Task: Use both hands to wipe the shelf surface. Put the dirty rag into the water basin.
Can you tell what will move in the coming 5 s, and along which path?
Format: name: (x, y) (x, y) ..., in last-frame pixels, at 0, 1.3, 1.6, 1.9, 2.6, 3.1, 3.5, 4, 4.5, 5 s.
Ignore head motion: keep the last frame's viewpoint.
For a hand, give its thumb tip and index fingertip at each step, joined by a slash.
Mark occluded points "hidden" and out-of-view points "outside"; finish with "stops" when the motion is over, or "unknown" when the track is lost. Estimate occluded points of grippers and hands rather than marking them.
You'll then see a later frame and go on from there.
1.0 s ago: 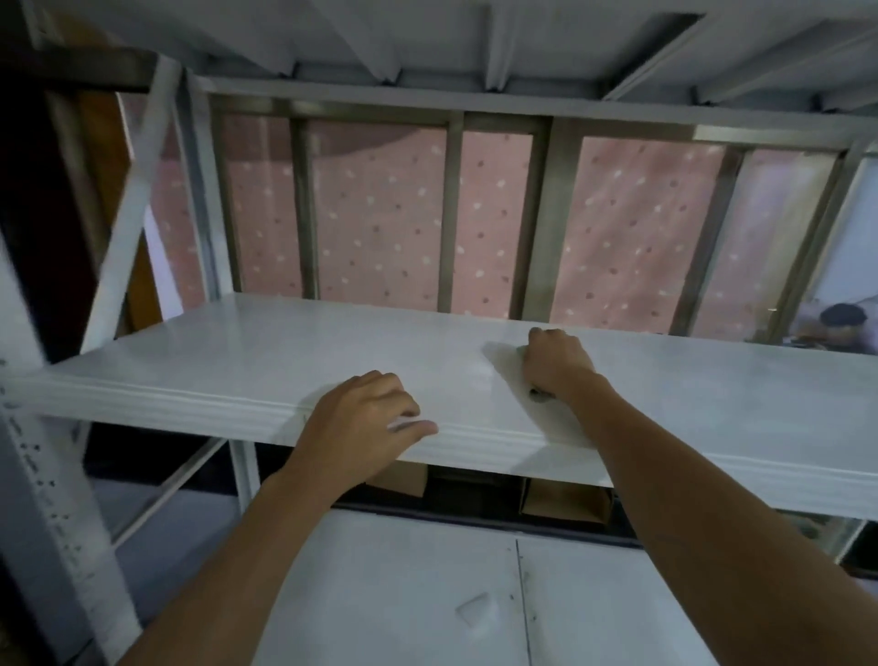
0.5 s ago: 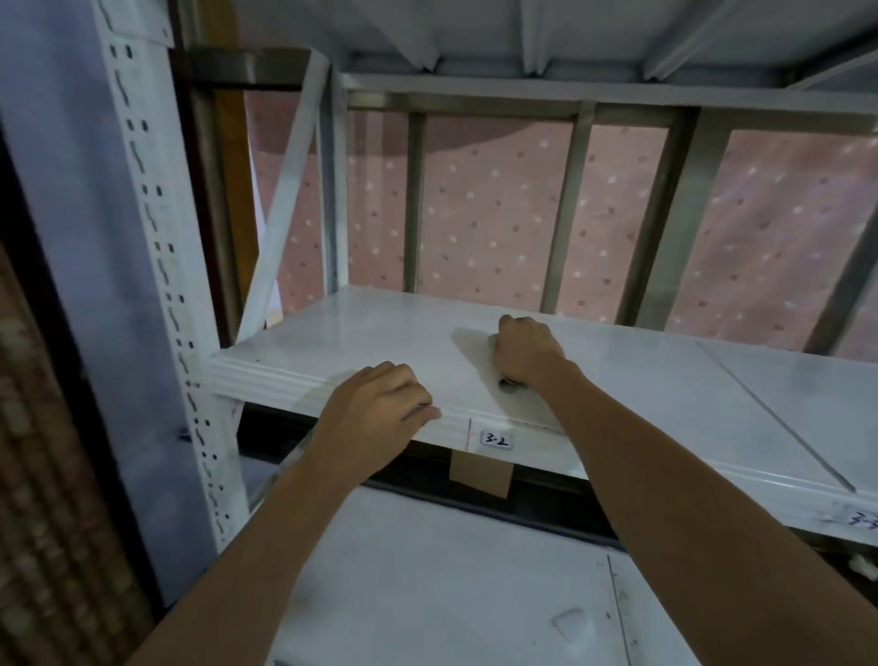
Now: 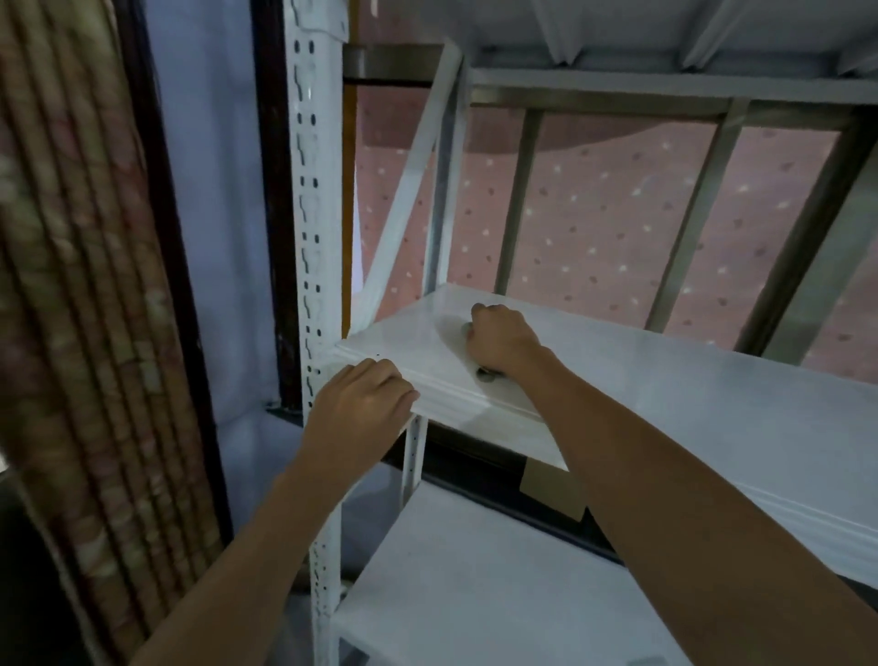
dirty green rag: (486, 364) (502, 424) (669, 444) outside outside hidden hidden hidden hidden hidden
left hand: (403, 380)/(401, 393) (458, 398)/(453, 395) (613, 406)/(625, 398) (803, 424)/(856, 417) outside unknown
right hand: (477, 328)/(483, 328) (477, 383)/(478, 382) (670, 405)/(668, 402) outside outside unknown

